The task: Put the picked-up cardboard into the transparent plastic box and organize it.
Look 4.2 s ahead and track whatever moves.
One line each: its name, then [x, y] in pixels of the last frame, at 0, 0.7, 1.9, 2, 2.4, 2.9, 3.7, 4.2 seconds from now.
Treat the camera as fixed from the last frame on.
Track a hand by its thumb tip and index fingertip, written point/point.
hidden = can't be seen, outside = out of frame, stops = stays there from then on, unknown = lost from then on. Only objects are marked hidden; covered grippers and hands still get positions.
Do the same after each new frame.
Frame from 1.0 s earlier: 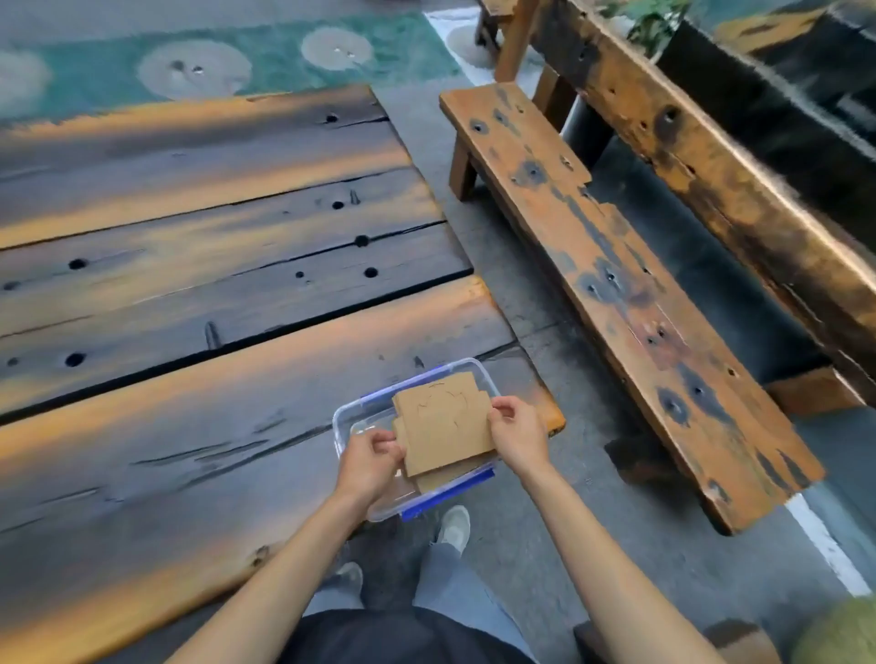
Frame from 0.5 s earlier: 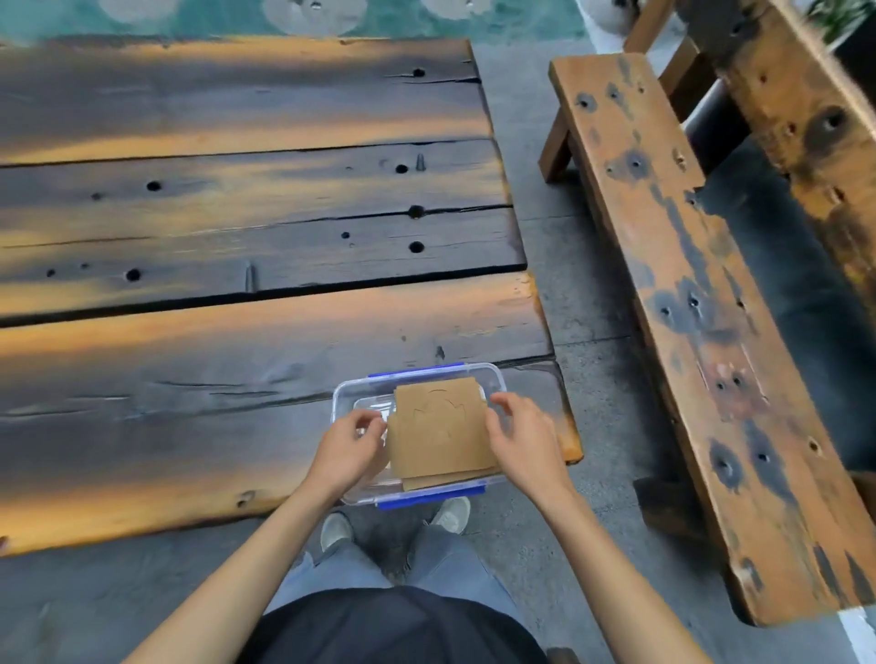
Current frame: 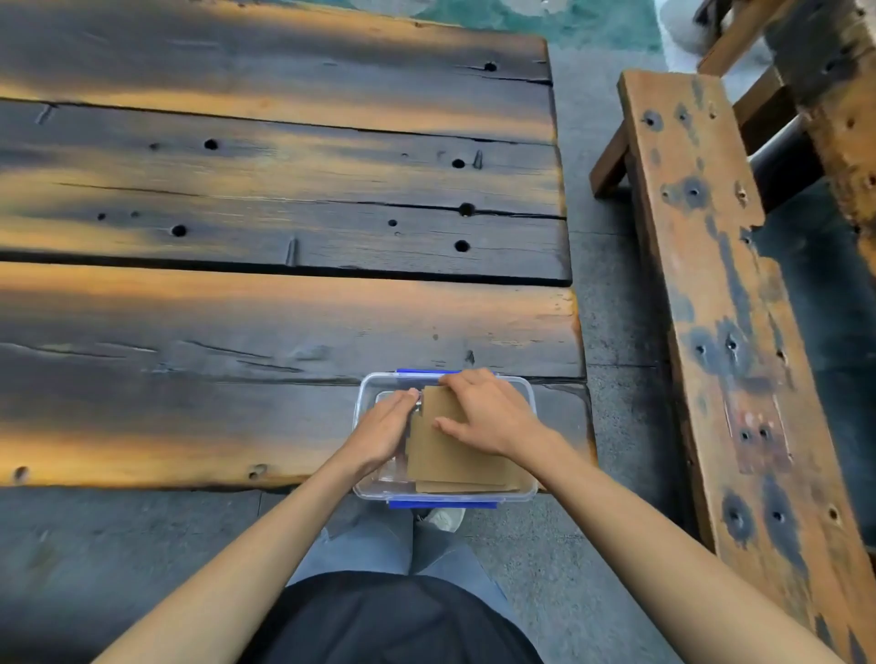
brown cardboard: [465, 435] [468, 449] [467, 462] stops
left hand: [417, 386]/[430, 407] [400, 376]/[404, 380] [453, 462]/[431, 403] [447, 453]/[430, 405] [465, 445]/[437, 394] [460, 470]/[445, 406] [467, 457]/[455, 414] [467, 457]/[452, 413]
right hand: [435, 419]/[443, 378] [448, 467]/[440, 396] [456, 479]/[465, 417] [458, 465]/[471, 405] [496, 460]/[524, 414] [472, 461]/[522, 407] [472, 455]/[491, 404] [470, 456]/[492, 416]

